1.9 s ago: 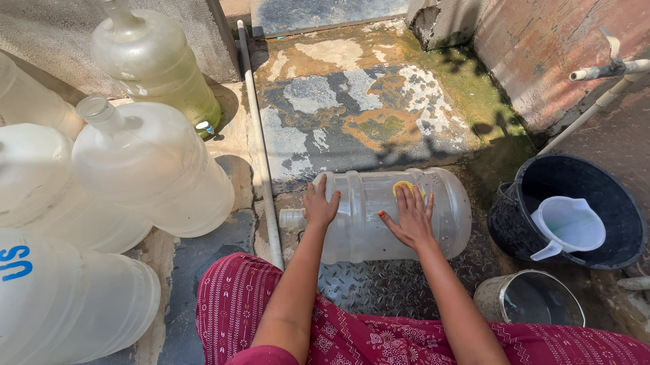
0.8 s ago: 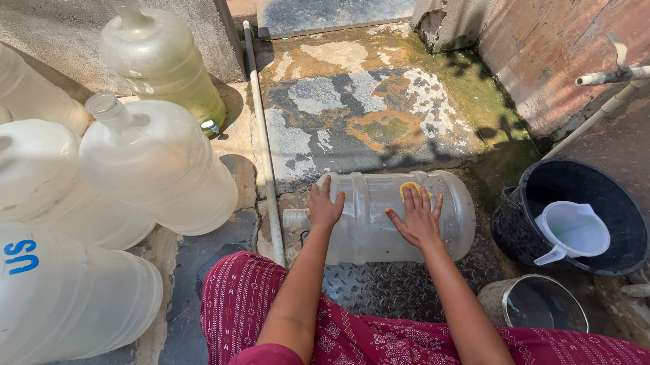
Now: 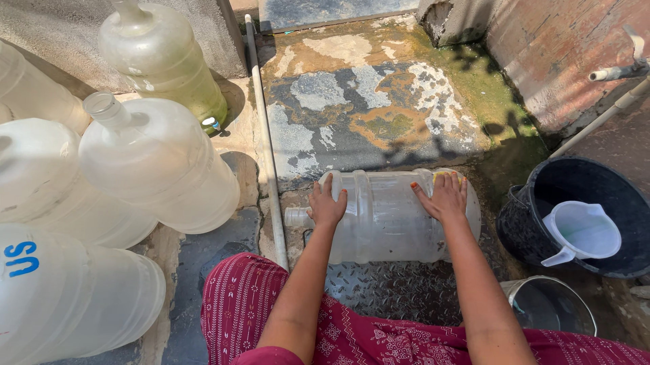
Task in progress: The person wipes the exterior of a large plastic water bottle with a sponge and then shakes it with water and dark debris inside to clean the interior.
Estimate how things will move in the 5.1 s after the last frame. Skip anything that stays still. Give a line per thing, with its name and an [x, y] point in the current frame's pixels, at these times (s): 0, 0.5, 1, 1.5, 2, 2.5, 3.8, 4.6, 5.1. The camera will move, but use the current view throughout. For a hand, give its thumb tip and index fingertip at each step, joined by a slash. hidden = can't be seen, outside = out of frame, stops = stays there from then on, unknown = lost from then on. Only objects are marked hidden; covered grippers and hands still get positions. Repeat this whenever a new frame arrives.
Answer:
left hand: [346, 193]/[330, 175] [345, 193]/[329, 175] [345, 193]/[329, 175] [345, 193]/[329, 175] [346, 192]/[330, 175] [346, 195]/[330, 179] [365, 224]/[351, 178] [361, 233]/[352, 178] [362, 233]/[352, 180]

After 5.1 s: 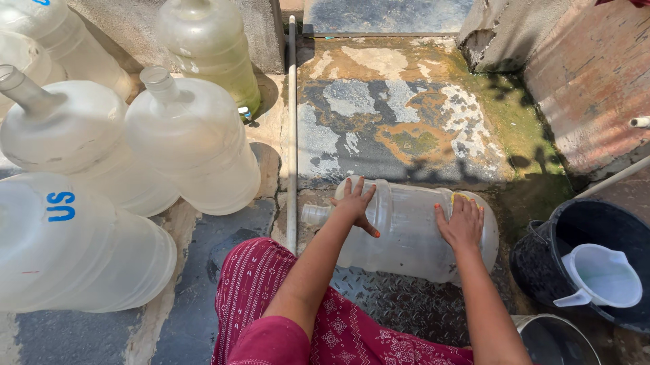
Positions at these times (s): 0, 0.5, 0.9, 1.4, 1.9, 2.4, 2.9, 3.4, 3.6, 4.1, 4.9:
yellow sponge: [461, 203] [383, 194] [452, 209] [421, 206] [429, 204] [456, 201] [401, 194] [395, 193] [386, 194] [435, 206] [395, 195]
right hand: [436, 205]/[458, 193] [367, 209]/[380, 189] [428, 222]/[452, 200] [391, 219]/[417, 198] [403, 215]/[425, 199] [419, 206]/[454, 195] [374, 204]/[393, 187] [377, 204]/[389, 186] [372, 210]/[377, 191] [414, 220]/[433, 198] [371, 210]/[389, 188]

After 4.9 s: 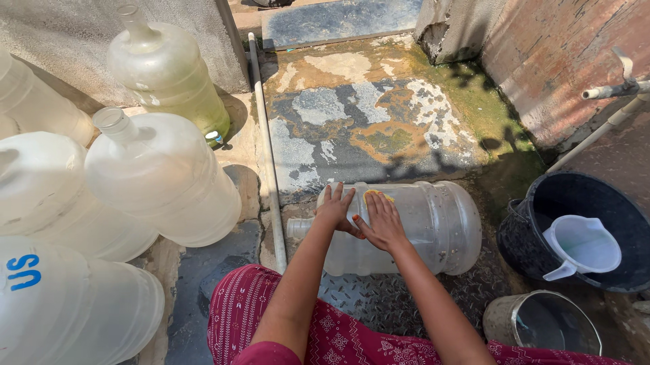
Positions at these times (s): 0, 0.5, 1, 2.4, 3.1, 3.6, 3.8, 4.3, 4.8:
yellow sponge: [376, 199] [434, 196] stops
right hand: [355, 218]/[369, 193] [411, 209]/[431, 190] [403, 213]/[432, 192] [402, 209]/[424, 192] stops

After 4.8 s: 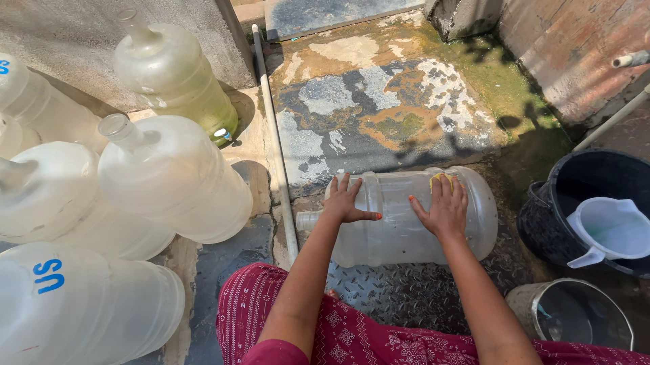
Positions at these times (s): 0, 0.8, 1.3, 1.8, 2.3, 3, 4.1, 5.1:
yellow sponge: [442, 182] [445, 182] [442, 181] [442, 180] [408, 184] [388, 185] [469, 185] [396, 196]
right hand: [414, 197]/[438, 178] [410, 198]/[439, 176] [407, 196]/[437, 174] [408, 195]/[436, 174] [385, 200]/[400, 179] [371, 191]/[379, 177] [444, 197]/[467, 179] [388, 218]/[389, 192]

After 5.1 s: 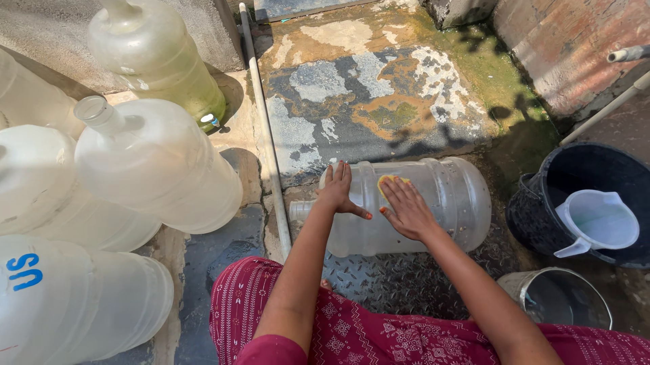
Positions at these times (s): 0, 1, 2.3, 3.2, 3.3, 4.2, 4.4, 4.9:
large clear plastic water bottle: [399, 207] [406, 194] [455, 216] [400, 206] [401, 206] [401, 199] stops
yellow sponge: [392, 186] [501, 180] [502, 181] [399, 171] [366, 173] [394, 200] [500, 194] [496, 181]
left hand: [369, 221]/[347, 164] [365, 186]/[327, 165] [405, 191]/[368, 169] [360, 181]/[328, 166] [357, 177]/[329, 166] [352, 168]/[328, 161] [339, 168]/[318, 166] [352, 178]/[327, 160]
right hand: [383, 208]/[385, 181] [478, 184]/[503, 170] [467, 191]/[493, 167] [381, 178]/[395, 161] [358, 189]/[363, 174] [378, 236]/[386, 199] [471, 204]/[503, 186] [460, 179]/[499, 172]

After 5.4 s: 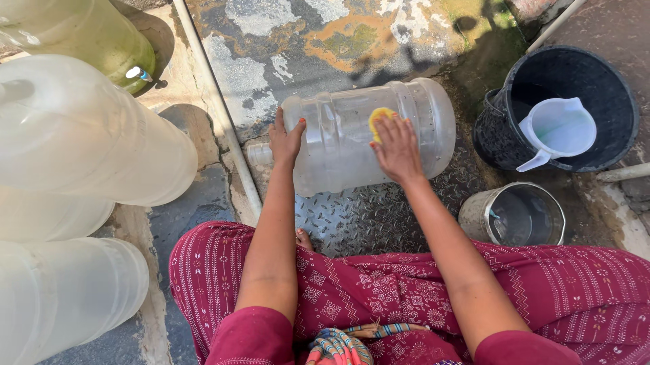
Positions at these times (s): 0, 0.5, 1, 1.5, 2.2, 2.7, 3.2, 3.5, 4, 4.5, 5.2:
large clear plastic water bottle: [361, 137] [360, 156] [380, 25] [351, 114] [387, 75] [356, 95] [351, 118] [362, 35] [343, 72] [362, 102] [344, 81]
yellow sponge: [383, 123] [460, 189] stops
left hand: [304, 121]/[278, 106] [266, 143]/[278, 154] [108, 24]/outside [241, 80]/[218, 43] [82, 177]/[69, 114] [183, 89]/[174, 55] [255, 70]/[241, 45] [24, 98]/outside [153, 89]/[133, 38] [264, 59]/[248, 13] [138, 120]/[129, 69]
right hand: [373, 141]/[377, 118] [468, 116]/[454, 129] [641, 98]/[546, 61] [481, 121]/[465, 114] [601, 126]/[583, 74] [509, 111]/[496, 103] [470, 133]/[445, 124] [648, 91]/[575, 49] [506, 115]/[487, 93] [475, 130]/[461, 116] [504, 126]/[492, 107]

